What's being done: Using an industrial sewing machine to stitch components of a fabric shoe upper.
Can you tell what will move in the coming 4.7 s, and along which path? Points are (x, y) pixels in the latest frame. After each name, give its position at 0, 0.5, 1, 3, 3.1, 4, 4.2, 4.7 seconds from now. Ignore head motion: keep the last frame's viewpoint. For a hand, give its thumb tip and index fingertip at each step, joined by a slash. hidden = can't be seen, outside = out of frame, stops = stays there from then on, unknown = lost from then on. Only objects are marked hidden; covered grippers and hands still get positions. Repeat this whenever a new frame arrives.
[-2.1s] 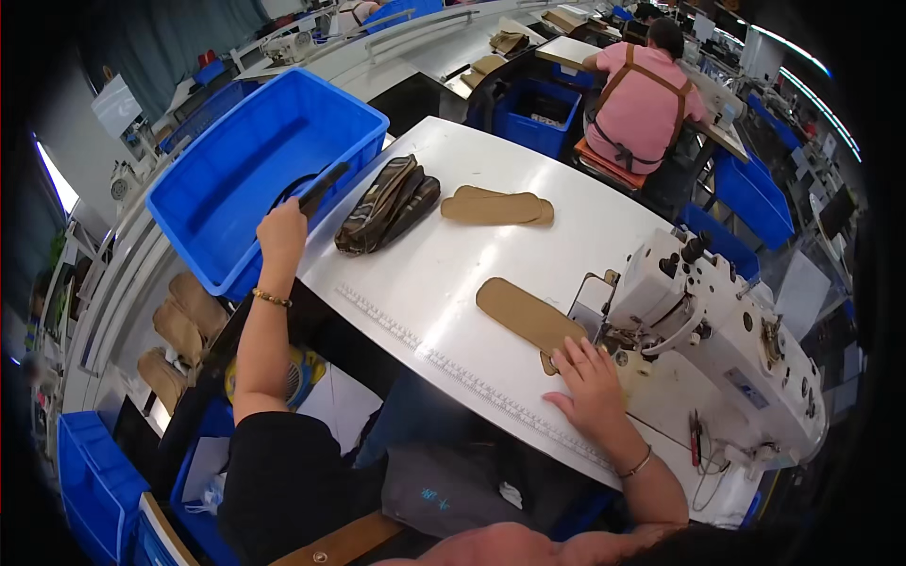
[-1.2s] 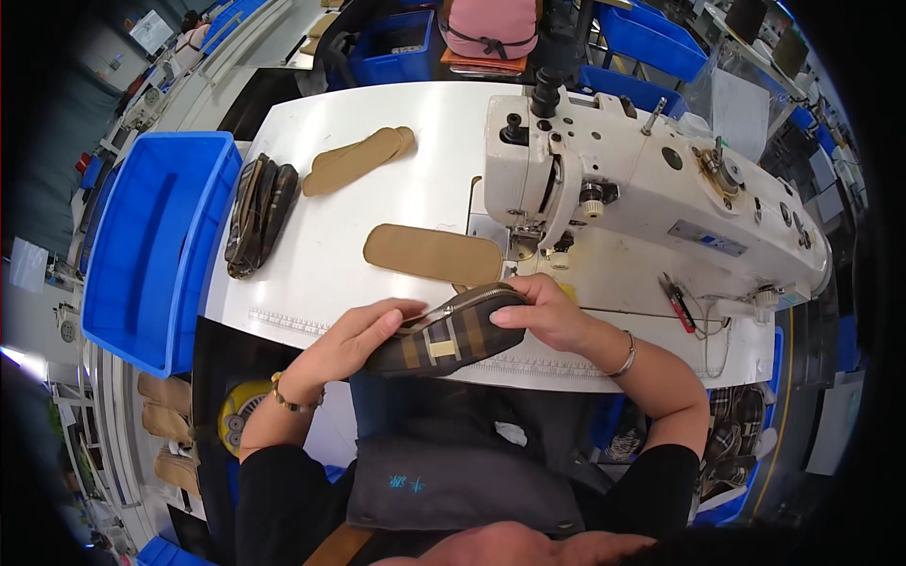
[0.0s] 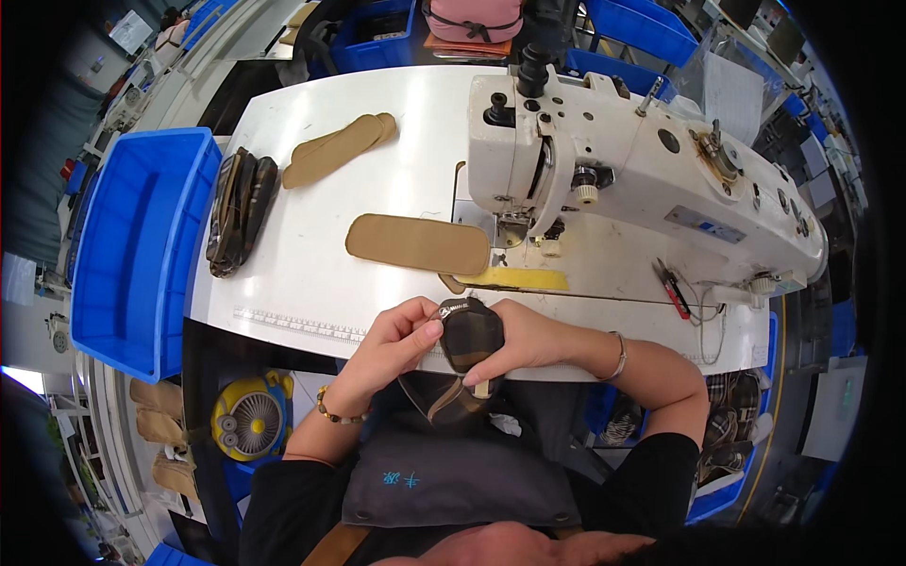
dark plaid fabric upper: (462, 359) (465, 360) (462, 360) (452, 359) (452, 359) (443, 358) (445, 351) (429, 351)
left hand: (442, 323)/(437, 333) (441, 324)/(435, 338) (464, 332)/(447, 322) (460, 358)/(474, 337) (459, 355)/(472, 333) (459, 346)/(472, 332) (452, 326)/(462, 326) (432, 308)/(435, 313)
right hand: (472, 382)/(468, 357) (469, 352)/(464, 342) (468, 352)/(470, 341) (472, 310)/(466, 326) (472, 308)/(467, 325) (470, 324)/(478, 337) (470, 319)/(478, 330) (455, 340)/(468, 349)

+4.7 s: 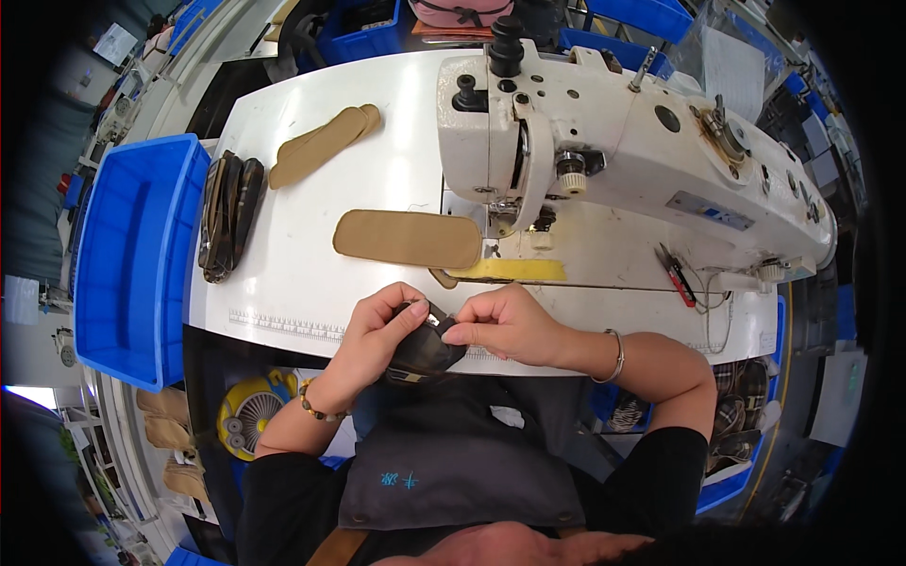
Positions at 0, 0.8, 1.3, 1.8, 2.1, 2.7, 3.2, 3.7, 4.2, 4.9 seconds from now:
dark plaid fabric upper: (422, 350) (409, 264) (412, 263) (412, 267) (414, 266) (413, 262) (414, 261) (414, 262) (413, 229) (414, 228)
tan oval fabric piece: (408, 239) (408, 239) (374, 223) (374, 224) (373, 224) (372, 223) (373, 223) (374, 225) (379, 203) (375, 200)
left hand: (423, 305)/(427, 310) (469, 239)/(470, 236) (479, 240)/(479, 236) (476, 244)/(475, 241) (473, 243)/(474, 238) (473, 246)/(474, 237) (473, 247)/(475, 237) (471, 244)/(470, 237) (475, 196)/(489, 182) (474, 194)/(483, 178)
right hand: (448, 337)/(462, 346) (494, 307)/(478, 278) (494, 292)/(492, 278) (494, 295)/(485, 275) (495, 295)/(488, 274) (495, 297)/(491, 277) (503, 303)/(499, 279) (499, 304)/(488, 277) (515, 264)/(499, 232) (522, 254)/(500, 225)

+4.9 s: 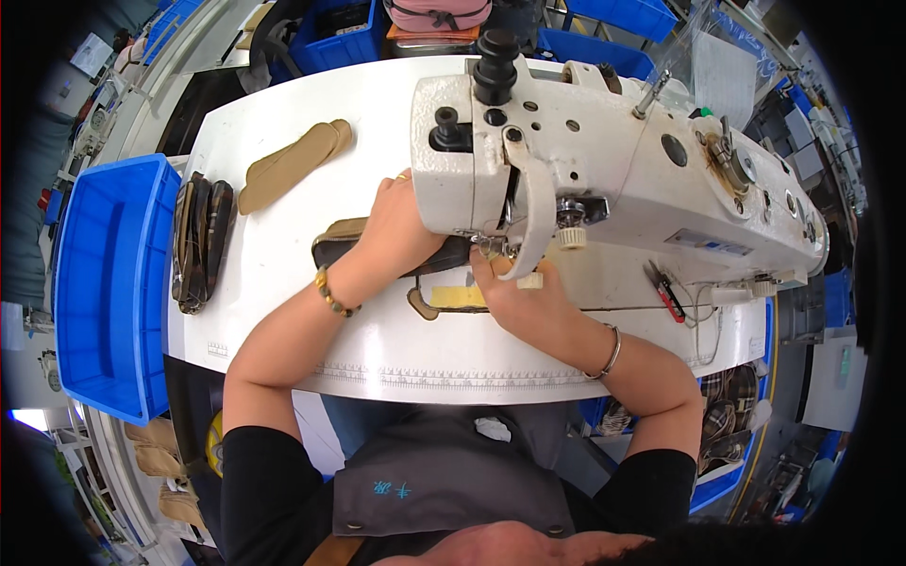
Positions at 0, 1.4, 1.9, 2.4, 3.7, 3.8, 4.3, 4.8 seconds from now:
dark plaid fabric upper: (391, 252) (391, 254) (392, 255) (392, 255) (402, 305) (403, 305) (410, 312) (414, 316)
tan oval fabric piece: (348, 226) (345, 226) (345, 227) (341, 238) (359, 315) (359, 316) (373, 315) (391, 310)
left hand: (452, 214)/(461, 198) (448, 258)/(461, 238) (445, 258)/(459, 241) (449, 255)/(462, 235) (452, 248)/(454, 218) (456, 250)/(457, 218) (455, 245)/(457, 221) (446, 239)/(445, 219)
right hand: (504, 273)/(480, 245) (483, 261)/(488, 260) (484, 282)/(477, 268) (483, 282)/(473, 270) (498, 296)/(465, 270) (500, 297)/(468, 270) (477, 292)/(459, 263) (475, 307)/(464, 279)

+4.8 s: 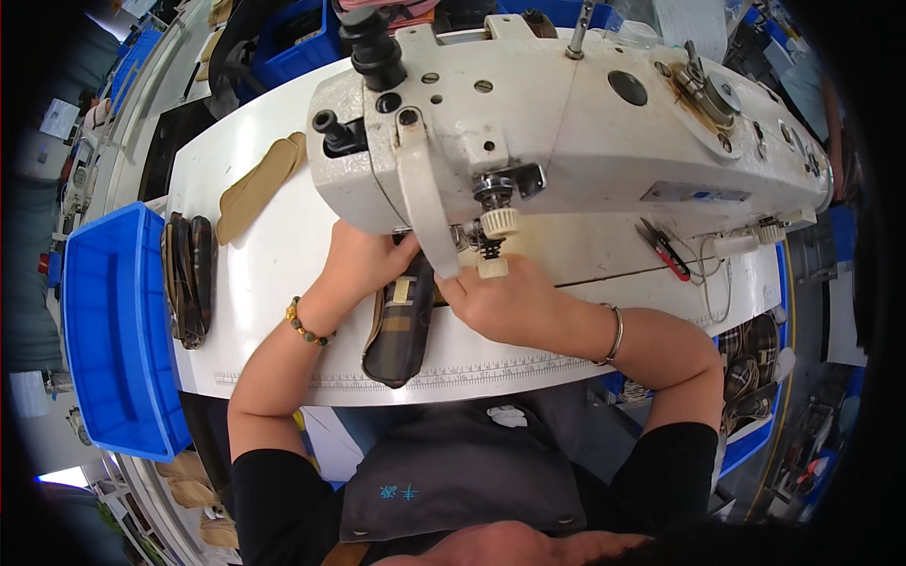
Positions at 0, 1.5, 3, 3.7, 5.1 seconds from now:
dark plaid fabric upper: (401, 317) (416, 319) (423, 287) (427, 262) (427, 253)
tan oval fabric piece: (377, 314) hidden (389, 259) (387, 242) hidden
left hand: (420, 233)/(416, 212) (411, 294)/(438, 270) (424, 327)/(442, 300) (417, 306)/(447, 278) (416, 275)/(425, 254)
right hand: (462, 298)/(446, 270) (458, 343)/(453, 320) (463, 352)/(475, 346) (465, 330)/(470, 325) (464, 268)/(462, 257)

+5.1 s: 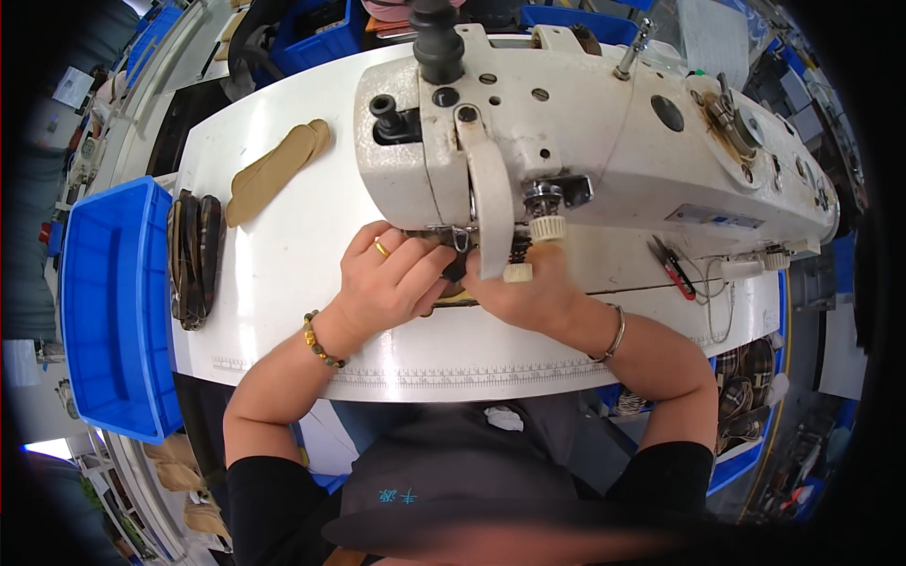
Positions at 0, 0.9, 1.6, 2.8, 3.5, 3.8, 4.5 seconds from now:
dark plaid fabric upper: (442, 252) (431, 222) (443, 252) stops
left hand: (430, 273)/(441, 253) (442, 290)/(460, 256) (440, 297)/(451, 274) (449, 250)/(454, 236) (448, 265)/(455, 246) (444, 259)/(454, 239) (450, 252)/(455, 234)
right hand: (477, 270)/(476, 259) (495, 275)/(487, 270) (483, 317)/(476, 293) (472, 259)/(467, 255) (489, 277)/(483, 262) (476, 260)/(500, 275) (482, 260)/(491, 259)

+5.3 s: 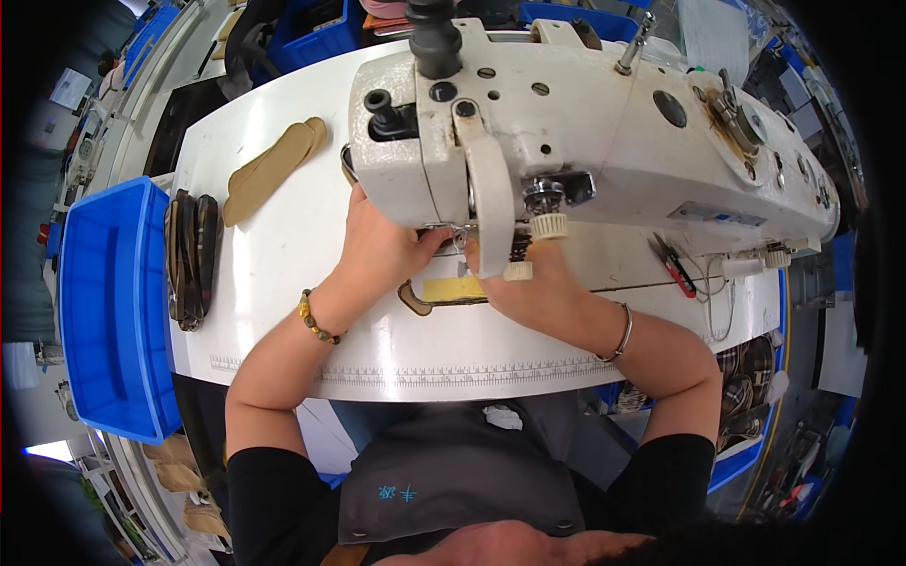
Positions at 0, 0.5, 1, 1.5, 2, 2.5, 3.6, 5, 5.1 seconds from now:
dark plaid fabric upper: (389, 205) (368, 204) (366, 215) (377, 251) (380, 262) (377, 255) (376, 250) (394, 288) (393, 290)
left hand: (440, 237)/(446, 209) (439, 228)/(448, 203) (439, 232)/(447, 205) (412, 261)/(435, 237) (432, 262)/(442, 241) (422, 258)/(441, 242) (433, 259)/(448, 241) (429, 259)/(445, 245) (425, 258)/(440, 247)
right hand: (480, 272)/(469, 250) (473, 281)/(450, 251) (477, 280)/(454, 254) (466, 266)/(452, 246) (468, 293)/(466, 284) (474, 284)/(463, 267) (482, 288)/(466, 265) (474, 280)/(454, 257) (480, 282)/(462, 267)

